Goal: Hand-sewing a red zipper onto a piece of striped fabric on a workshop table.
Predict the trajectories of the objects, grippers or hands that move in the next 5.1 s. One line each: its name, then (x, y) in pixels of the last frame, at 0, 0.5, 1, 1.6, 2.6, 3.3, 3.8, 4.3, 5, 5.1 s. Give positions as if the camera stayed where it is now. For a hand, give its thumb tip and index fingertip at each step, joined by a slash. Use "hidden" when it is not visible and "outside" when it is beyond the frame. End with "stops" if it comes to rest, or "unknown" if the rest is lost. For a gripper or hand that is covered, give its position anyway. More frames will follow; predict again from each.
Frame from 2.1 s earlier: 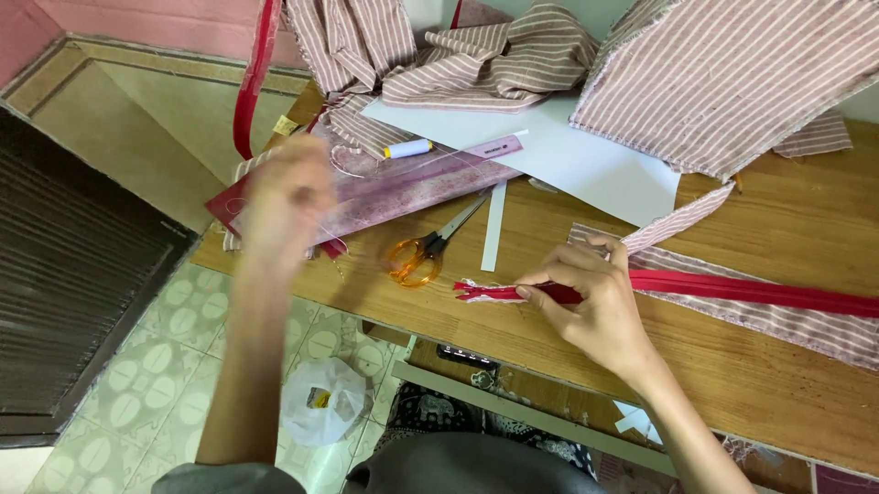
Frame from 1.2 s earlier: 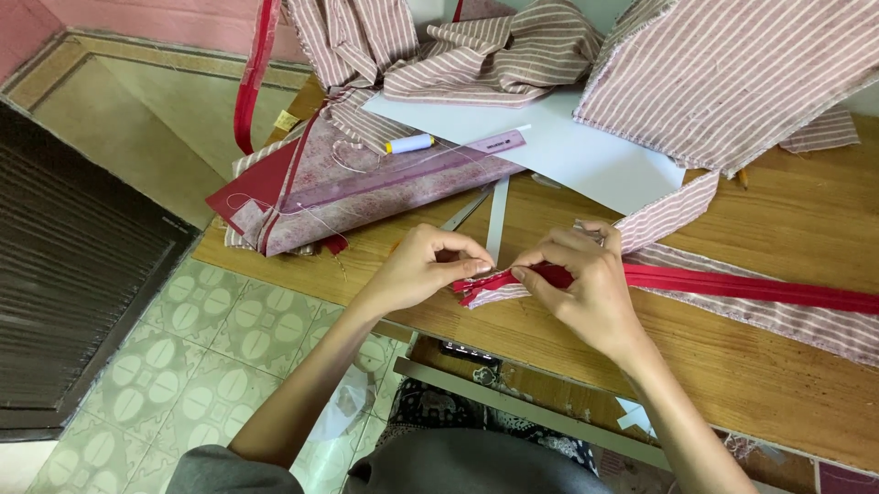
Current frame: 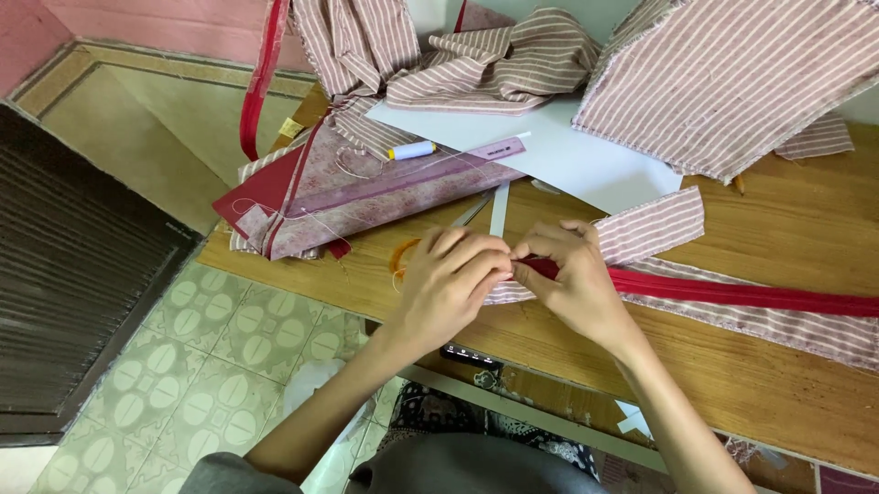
red zipper with striped fabric strip: (618, 279) (620, 282) (599, 280) (600, 279) (600, 277) (612, 279) stops
sewing needle with white thread: (377, 237) (197, 182) (346, 231) (472, 272) hidden (289, 155) (368, 224) (428, 302) (204, 179) (227, 176)
left hand: (504, 268)/(505, 267) (209, 193)/(209, 198) (233, 233)/(238, 219) (467, 284)/(472, 276) (466, 260)/(459, 252) (288, 153)/(303, 172) (358, 238)/(366, 215) (443, 319)/(437, 313) (210, 182)/(230, 163) (230, 180)/(240, 164)
right hand: (503, 271)/(511, 265) (502, 267)/(506, 260) (486, 272)/(483, 265) (485, 268)/(486, 261) (482, 285)/(488, 278) (500, 285)/(503, 278) (488, 282)/(491, 276) (495, 276)/(497, 273) (518, 282)/(502, 278) (510, 286)/(498, 285)

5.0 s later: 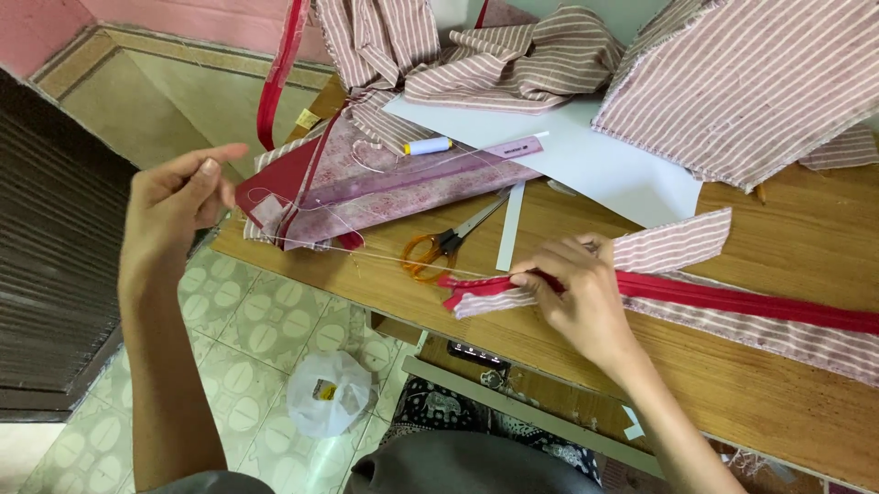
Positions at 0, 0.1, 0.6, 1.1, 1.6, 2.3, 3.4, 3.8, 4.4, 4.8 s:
sewing needle with white thread: (220, 165) (242, 163) (476, 265) (491, 277) (493, 277) (491, 274) (240, 196) (297, 217) (484, 262) (483, 269)
left hand: (226, 168)/(246, 149) (245, 167)/(255, 151) (460, 260)/(475, 261) (485, 281)/(490, 283) (482, 281)/(493, 284) (478, 272)/(484, 270) (258, 209)/(266, 208) (307, 244)/(309, 215) (465, 270)/(481, 259) (463, 278)/(474, 276)
right hand: (529, 281)/(513, 276) (521, 285)/(509, 283) (506, 286)/(511, 284) (507, 283)/(510, 282) (509, 283)/(512, 282) (509, 283)/(512, 279) (515, 271)/(520, 266) (502, 268)/(504, 268) stops

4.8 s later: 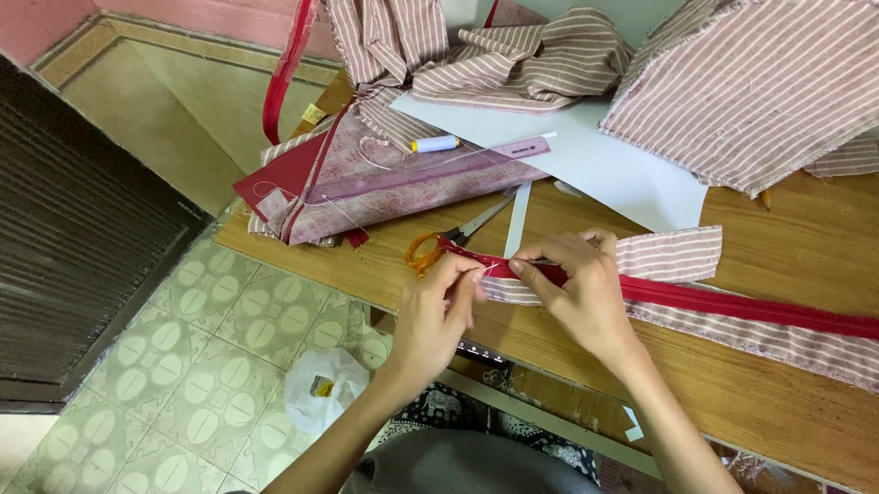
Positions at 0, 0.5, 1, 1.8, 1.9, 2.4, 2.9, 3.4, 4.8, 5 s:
sewing needle with white thread: (490, 268) (490, 267) (437, 224) (353, 156) (277, 130) (415, 191) (495, 273) (499, 276) (257, 190) (473, 254)
left hand: (470, 276)/(481, 275) (478, 280)/(486, 282) (493, 265)/(485, 261) (350, 152)/(362, 156) (270, 129)/(279, 140) (396, 195)/(412, 182) (486, 274)/(496, 274) (495, 280)/(504, 280) (261, 204)/(267, 195) (466, 256)/(475, 233)
right hand: (514, 268)/(518, 265) (513, 272)/(514, 271) (510, 283)/(512, 285) (519, 291)/(523, 289) (525, 290)/(529, 288) (521, 291)/(525, 287) (522, 284)/(524, 284) (517, 285)/(520, 282) (515, 263)/(518, 258) (511, 267)/(512, 263)

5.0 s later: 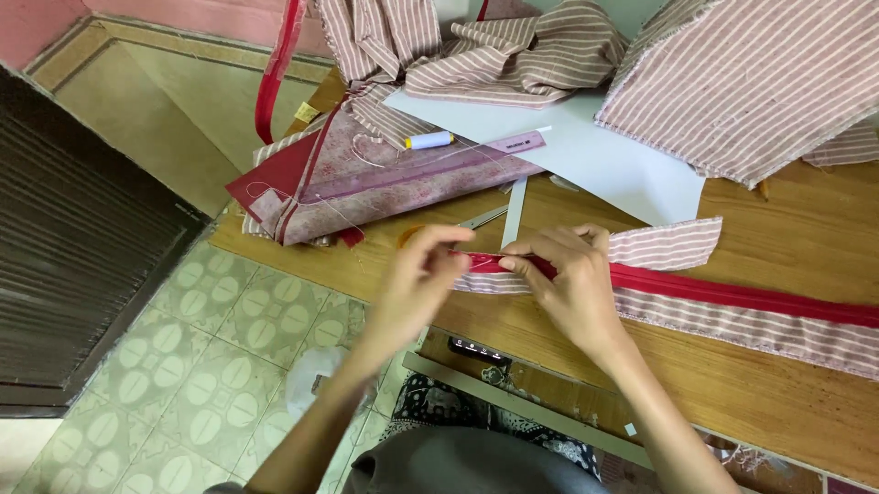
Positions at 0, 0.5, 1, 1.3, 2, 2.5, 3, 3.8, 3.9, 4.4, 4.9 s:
sewing needle with white thread: (467, 251) (476, 246) (490, 266) (490, 266) (496, 264) (490, 237) (252, 108) (489, 267) stops
left hand: (460, 253)/(468, 229) (468, 258)/(490, 235) (483, 272)/(487, 272) (483, 273)/(487, 272) (492, 265)/(486, 262) (485, 234)/(487, 241) (252, 111)/(266, 120) (479, 268)/(488, 267) (480, 271)/(491, 272) (481, 271)/(493, 274) (485, 263)/(483, 270)
right hand: (506, 263)/(507, 259) (513, 263)/(515, 257) (512, 263)/(516, 258) (512, 263)/(516, 260) (506, 274)/(505, 275) (511, 276)/(511, 277) (517, 288)/(521, 286) (514, 284)/(515, 276) (516, 283)/(516, 276) (518, 279)/(519, 274) (516, 276)/(516, 273)

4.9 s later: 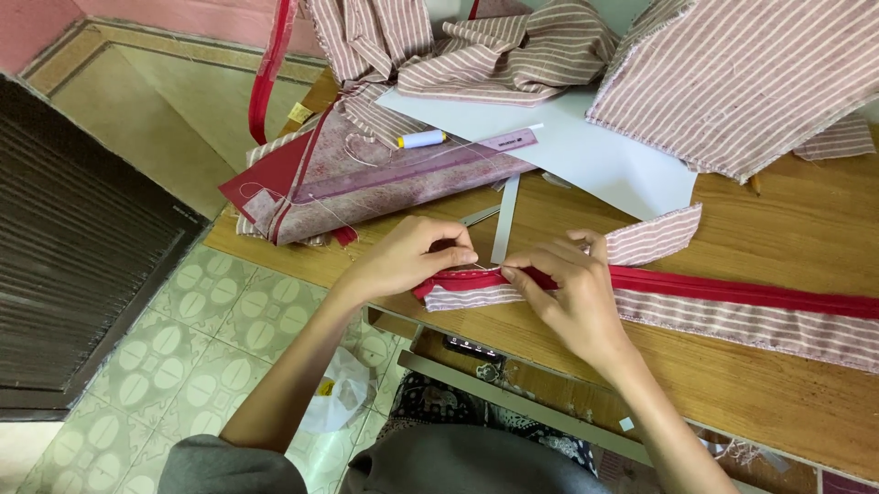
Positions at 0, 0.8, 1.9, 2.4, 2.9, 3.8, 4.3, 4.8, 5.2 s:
sewing needle with white thread: (482, 265) (461, 241) (483, 250) (484, 261) (481, 260) (366, 141) (307, 106) (487, 256) hidden
left hand: (476, 260)/(474, 267) (459, 238)/(470, 239) (475, 257)/(480, 251) (474, 275)/(480, 269) (472, 272)/(477, 273) (362, 135)/(380, 166) (308, 112)/(317, 104) (476, 262)/(483, 260) (452, 268)/(461, 281)
right hand: (507, 272)/(507, 270) (517, 269)/(517, 264) (503, 263)/(505, 261) (506, 259)/(510, 256) (505, 261)/(507, 259) (511, 277)/(515, 283) (505, 279)/(511, 280) (505, 262)/(509, 260) (531, 260)/(531, 256)

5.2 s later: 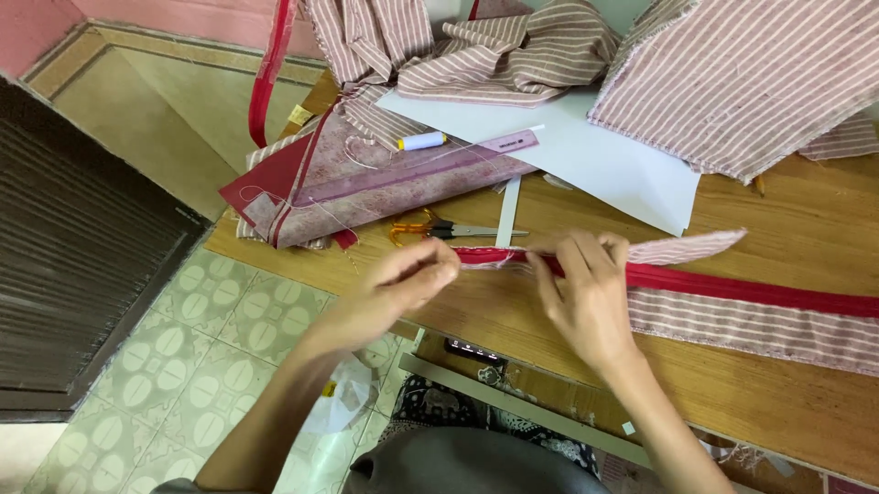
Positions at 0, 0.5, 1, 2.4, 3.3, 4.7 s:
red zipper with striped fabric strip: (626, 273) (608, 278) (625, 284) (641, 269) stops
sewing needle with white thread: hidden hidden hidden (308, 173) (511, 266) (527, 267)
left hand: (452, 270)/(461, 283) (495, 287)/(501, 283) (497, 281)/(512, 282) (278, 181)/(317, 165) (505, 264)/(508, 268) (515, 273)/(518, 265)
right hand: (533, 261)/(533, 258) (563, 273)/(535, 281) (529, 267)/(534, 273) (538, 277)/(545, 278) (533, 274)/(538, 270) (533, 273)/(539, 268)

